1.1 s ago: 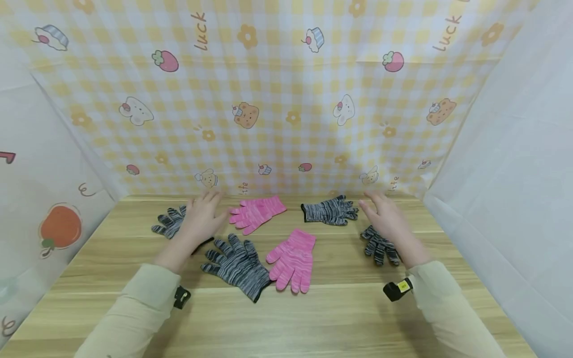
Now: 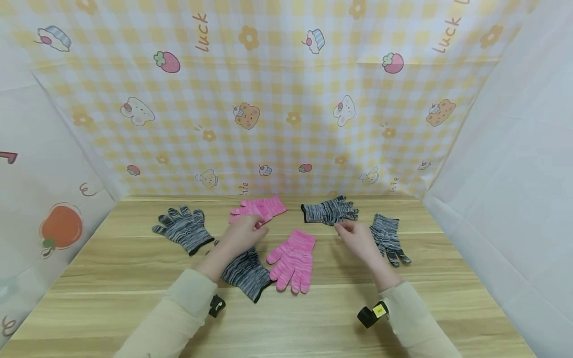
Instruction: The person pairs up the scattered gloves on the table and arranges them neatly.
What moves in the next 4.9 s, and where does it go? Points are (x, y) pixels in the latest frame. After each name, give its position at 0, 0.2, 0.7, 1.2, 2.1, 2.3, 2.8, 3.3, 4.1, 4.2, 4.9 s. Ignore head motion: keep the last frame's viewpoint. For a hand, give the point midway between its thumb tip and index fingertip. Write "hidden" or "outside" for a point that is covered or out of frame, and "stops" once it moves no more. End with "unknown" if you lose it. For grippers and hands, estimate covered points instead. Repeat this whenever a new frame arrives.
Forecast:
left hand: (263, 226) (267, 229) (275, 234) (281, 238) (288, 246) (288, 245) (286, 247) (289, 248) (295, 244) (295, 245) (298, 249)
right hand: (333, 225) (330, 231) (321, 240) (317, 240) (315, 241) (314, 241) (313, 243) (313, 243) (318, 234) (318, 235) (319, 240)

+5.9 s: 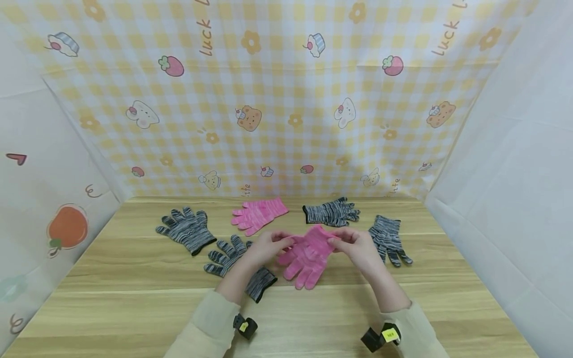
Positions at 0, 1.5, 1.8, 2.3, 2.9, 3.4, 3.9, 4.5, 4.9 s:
pink knit glove: (309, 256) (309, 251) (310, 255) (313, 258) (314, 264) (316, 270) (316, 275) stops
left hand: (292, 241) (297, 240) (299, 246) (299, 247) (301, 254) (303, 261) (303, 257) (300, 253) (300, 257)
right hand: (325, 239) (327, 259) (325, 269) (326, 270) (336, 259) (327, 262) (326, 267) (329, 272) (330, 271)

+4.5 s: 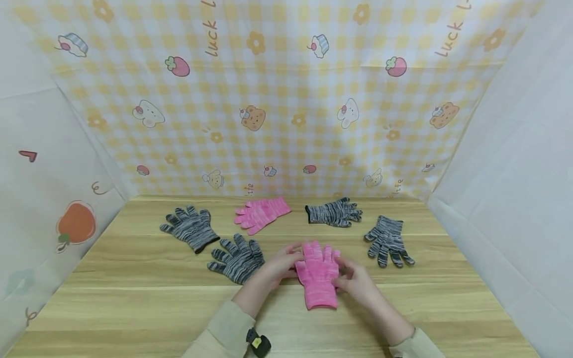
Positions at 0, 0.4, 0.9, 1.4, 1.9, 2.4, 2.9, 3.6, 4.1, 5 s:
left hand: (302, 252) (302, 256) (310, 277) (315, 287) (317, 291) (313, 283) (298, 258) (252, 225) (230, 214) (226, 211)
right hand: (331, 271) (332, 271) (326, 273) (326, 278) (328, 279) (326, 276) (321, 254) (310, 225) (301, 213) (293, 202)

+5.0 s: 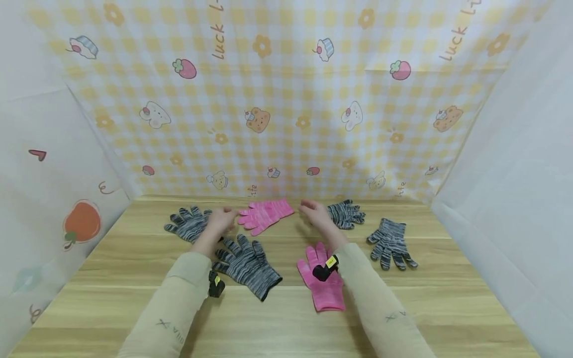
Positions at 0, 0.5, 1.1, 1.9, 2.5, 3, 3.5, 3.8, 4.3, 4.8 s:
pink knit glove: (266, 214) (266, 214) (266, 214) (267, 216) (269, 216) (269, 217) (271, 217) (272, 217) (277, 217) (280, 217)
left hand: (229, 211) (230, 211) (239, 212) (243, 213) (243, 213) (243, 212) (245, 210) (250, 207) stops

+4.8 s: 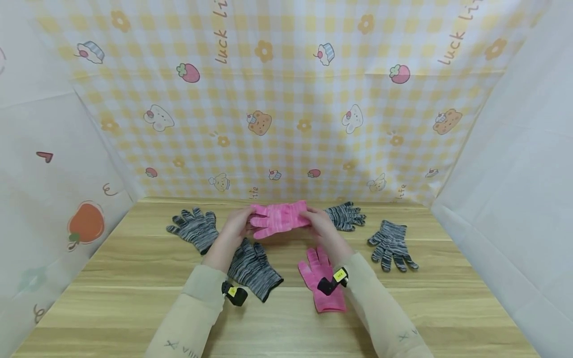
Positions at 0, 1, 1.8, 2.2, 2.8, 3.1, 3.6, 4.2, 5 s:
pink knit glove: (281, 218) (291, 225) (297, 232) (299, 235) (301, 236) (301, 237) (301, 239) (295, 247) (301, 252)
left hand: (255, 210) (263, 220) (270, 231) (267, 231) (269, 233) (275, 235) (279, 230) (281, 230) (289, 240)
right hand: (297, 210) (310, 214) (311, 219) (311, 220) (310, 222) (310, 225) (305, 236) (299, 261) (297, 278)

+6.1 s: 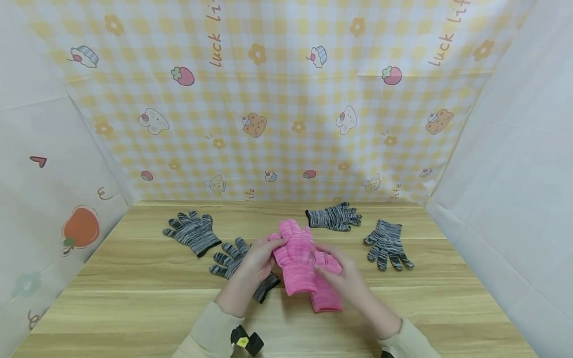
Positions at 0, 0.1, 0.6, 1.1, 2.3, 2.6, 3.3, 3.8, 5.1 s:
pink knit glove: (297, 258) (298, 258) (304, 259) (312, 261) (320, 270) (321, 272) (322, 275) stops
left hand: (285, 239) (285, 240) (292, 241) (299, 245) (300, 247) (303, 248) (304, 253) (301, 255) (297, 261)
right hand: (311, 258) (315, 253) (319, 246) (322, 246) (331, 253) (332, 255) (333, 261) (331, 264) (337, 272)

